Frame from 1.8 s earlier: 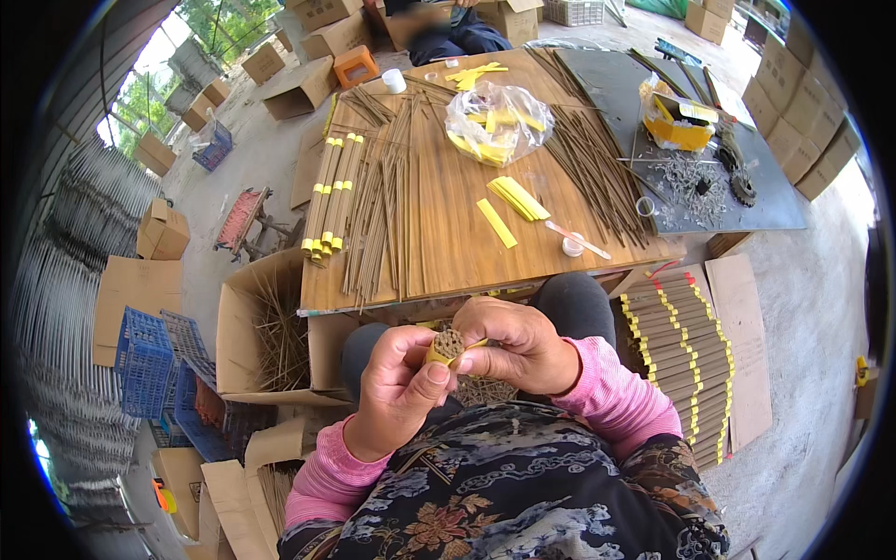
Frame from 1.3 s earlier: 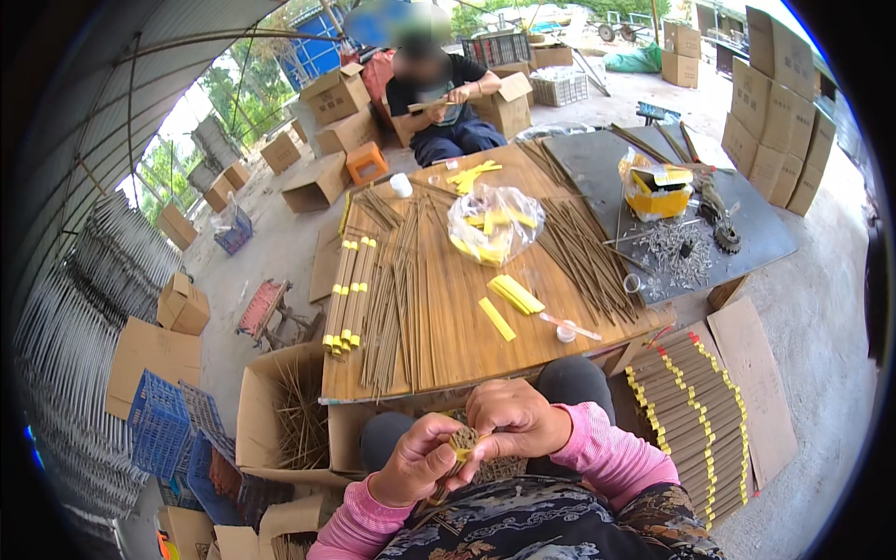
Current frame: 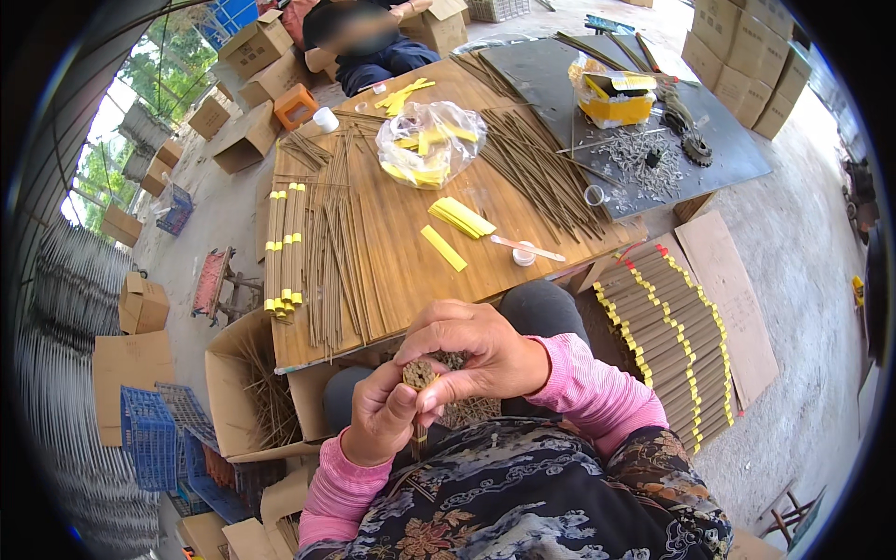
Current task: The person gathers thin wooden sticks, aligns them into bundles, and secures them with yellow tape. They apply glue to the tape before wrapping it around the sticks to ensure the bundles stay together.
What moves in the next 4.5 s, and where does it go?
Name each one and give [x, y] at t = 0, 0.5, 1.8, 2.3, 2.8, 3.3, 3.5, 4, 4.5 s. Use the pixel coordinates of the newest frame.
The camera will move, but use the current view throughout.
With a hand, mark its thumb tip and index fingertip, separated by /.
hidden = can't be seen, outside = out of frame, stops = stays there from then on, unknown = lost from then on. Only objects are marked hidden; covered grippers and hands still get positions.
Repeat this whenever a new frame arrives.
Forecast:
bundle of thin wooden sticks: [419, 395] [396, 378] [368, 415] [363, 426] stops
flat glue spatula: [528, 248] [521, 248] [367, 364] [367, 376] [381, 412] [365, 389] [367, 391] [365, 399] [369, 379]
yellow paper strip: [424, 388] [382, 333] [323, 362] [323, 377] [326, 379] [325, 387] [324, 386] [325, 382] [326, 379]
left hand: [397, 391]/[440, 371] [356, 337]/[387, 321] [308, 363]/[331, 338] [303, 373]/[335, 349] [297, 386]/[343, 358] stops
right hand: [428, 401]/[412, 357] [536, 260]/[550, 253] [415, 376]/[390, 355] [415, 383]/[394, 366] [425, 393]/[403, 390] [415, 386]/[395, 377] [417, 388]/[397, 379] [415, 389]/[399, 384] [427, 371]/[411, 363]

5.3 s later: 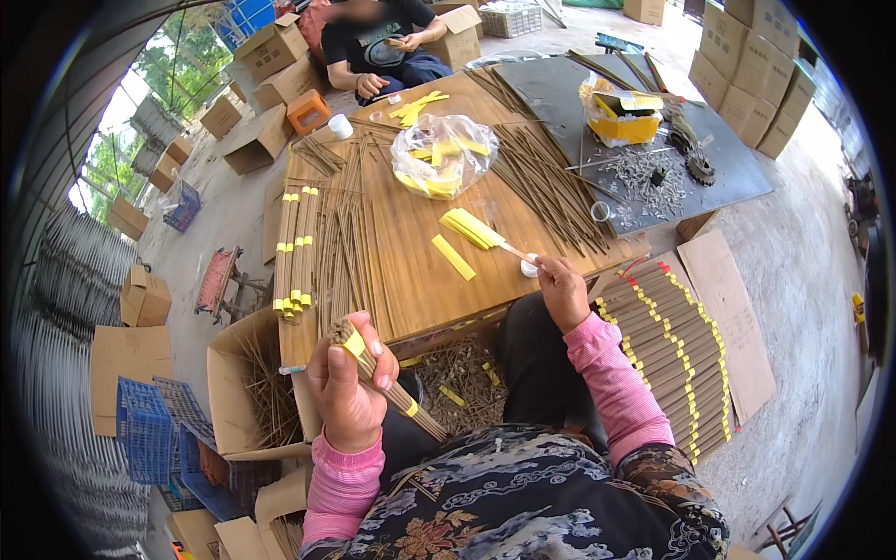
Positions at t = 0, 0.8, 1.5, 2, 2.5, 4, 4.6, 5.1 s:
bundle of thin wooden sticks: [392, 391] [411, 380] [414, 424] [409, 419] [406, 418] [388, 422] [420, 345] [385, 344]
yellow paper strip: [354, 344] [417, 375] [418, 407] [402, 393] [400, 389] [359, 367] [251, 335] [469, 434]
left hand: [325, 353]/[362, 316] [414, 383]/[411, 345] [390, 414]/[442, 374] [373, 389]/[430, 346] [370, 386]/[416, 338] [323, 374]/[383, 313] [248, 333]/[268, 318] [299, 410]/[292, 286]
right hand: [542, 268]/[539, 260] [417, 417]/[391, 336] [433, 414]/[394, 379] [431, 390]/[389, 356] [423, 393]/[387, 362] [406, 343]/[363, 308] [405, 367]/[417, 286] [405, 403]/[391, 381]

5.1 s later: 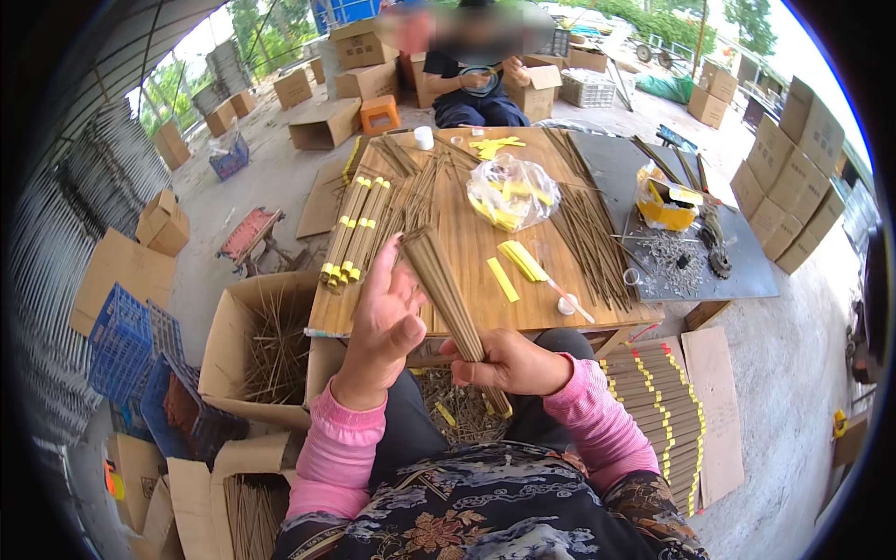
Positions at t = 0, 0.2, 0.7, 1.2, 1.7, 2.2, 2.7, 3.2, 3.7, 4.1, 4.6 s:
bundle of thin wooden sticks: [456, 316] [423, 330] [412, 326] [425, 338] [435, 333] [450, 332] [482, 371] [450, 411] [434, 387] [409, 373] [399, 374]
yellow paper strip: [507, 413] [494, 419] [486, 421] [478, 422] hidden hidden hidden hidden hidden hidden hidden
yellow paper strip: [503, 279] [503, 279] [503, 279] [503, 279] [503, 279] [503, 279] [503, 279] [503, 279] [503, 279] [498, 272] [470, 311]
left hand: [417, 323]/[405, 237] [390, 261]/[394, 230] [383, 242]/[389, 234] [437, 299]/[443, 276] [470, 308]/[465, 273] [480, 335]/[451, 261] [508, 381]/[511, 356] [475, 369]/[489, 379] [451, 355]/[464, 373] [423, 338]/[438, 354] [410, 338]/[426, 352]
right hand: [460, 371]/[448, 351] [434, 375]/[424, 360] [404, 350]/[418, 352] [417, 370]/[421, 368] [424, 387]/[418, 377] [500, 355]/[500, 304] [488, 358]/[495, 347] [481, 352]/[477, 362] [467, 338]/[455, 343] [498, 280]/[509, 274] [460, 309]/[460, 294]

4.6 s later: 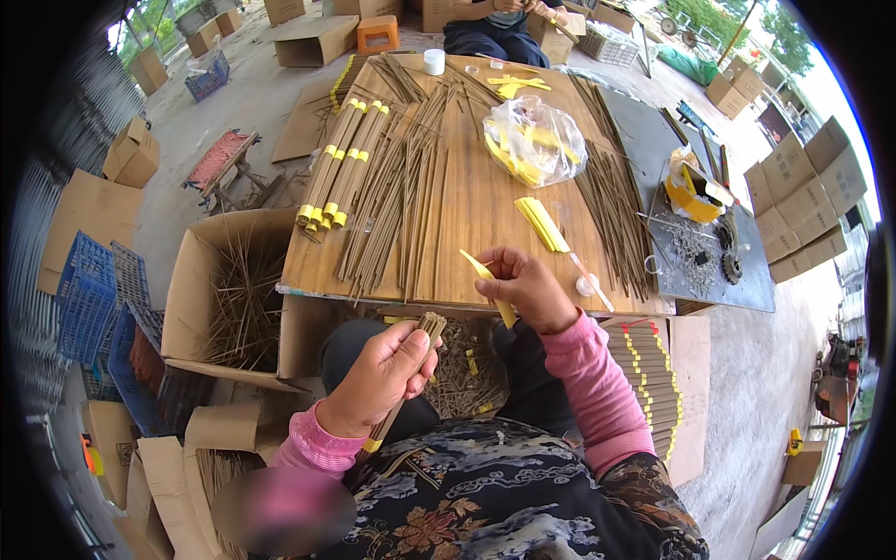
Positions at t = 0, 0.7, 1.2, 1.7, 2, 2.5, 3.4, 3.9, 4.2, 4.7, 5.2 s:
bundle of thin wooden sticks: [406, 375] [413, 414] [420, 424] [425, 415] [425, 414] [435, 421] [466, 404] [483, 432] [484, 437] [477, 447] [475, 461]
yellow paper strip: [489, 287] [470, 382] [456, 387] [457, 379] [456, 380] [468, 384] [459, 370] [486, 402] [489, 401] [516, 433] [523, 458]
left hand: [422, 332]/[440, 346] [436, 371]/[457, 369] [452, 386]/[471, 373] [451, 386]/[467, 354] [448, 389]/[468, 354] [450, 377]/[475, 390] [470, 394]/[478, 353] [489, 416]/[471, 340] [507, 420]/[489, 357] [487, 405]/[497, 359] [497, 413]/[529, 380]
right hand: [479, 285]/[477, 263] [461, 388]/[460, 365] [469, 391]/[476, 392] [465, 385]/[474, 386] [465, 382]/[477, 384] [473, 385]/[490, 387] [485, 397]/[473, 387] [511, 428]/[488, 405] [514, 437]/[506, 419] [530, 426]/[505, 423] [536, 442]/[517, 438]

